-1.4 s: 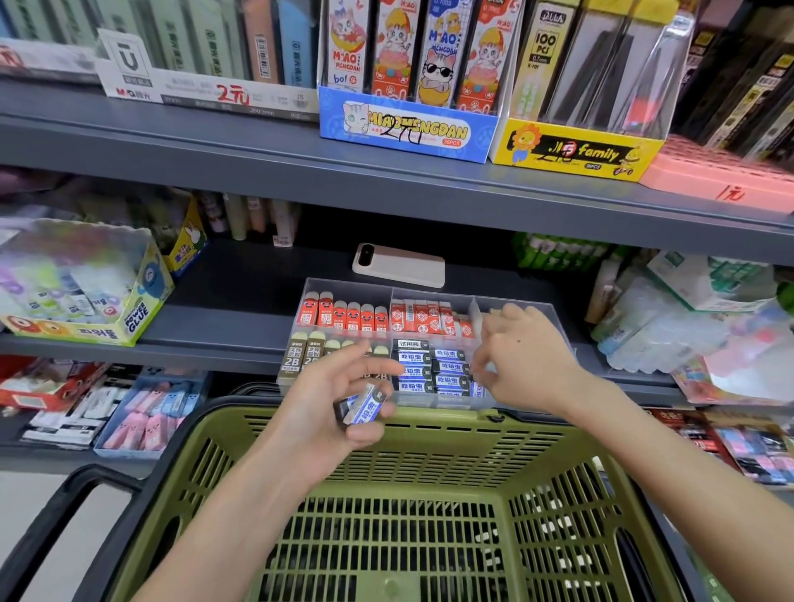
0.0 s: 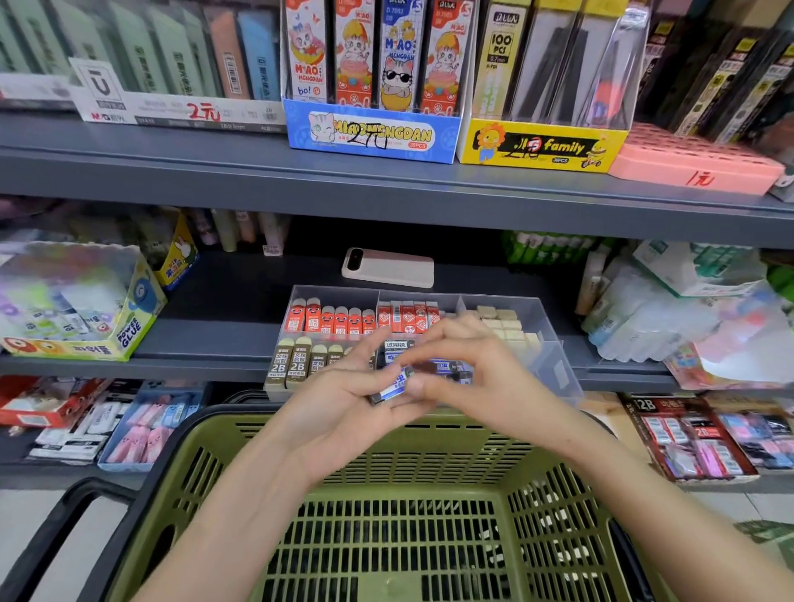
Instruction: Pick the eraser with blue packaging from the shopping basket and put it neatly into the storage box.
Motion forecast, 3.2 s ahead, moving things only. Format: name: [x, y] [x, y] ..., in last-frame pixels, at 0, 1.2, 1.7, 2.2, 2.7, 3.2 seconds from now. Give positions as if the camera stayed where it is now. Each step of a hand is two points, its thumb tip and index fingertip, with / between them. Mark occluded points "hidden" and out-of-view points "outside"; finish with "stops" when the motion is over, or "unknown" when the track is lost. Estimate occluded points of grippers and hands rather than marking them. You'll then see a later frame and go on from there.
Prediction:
small eraser in blue packaging: [393, 386] outside outside [425, 503] [407, 344] hidden
small eraser in blue packaging: hidden outside outside [481, 375] [432, 356] [450, 335]
left hand: [408, 377]/[409, 326] outside outside [412, 509]/[418, 478] [391, 347]/[390, 325] [433, 338]/[432, 313]
right hand: [399, 379]/[391, 359] outside outside [469, 385]/[480, 370] [440, 355]/[429, 347] [460, 334]/[455, 324]

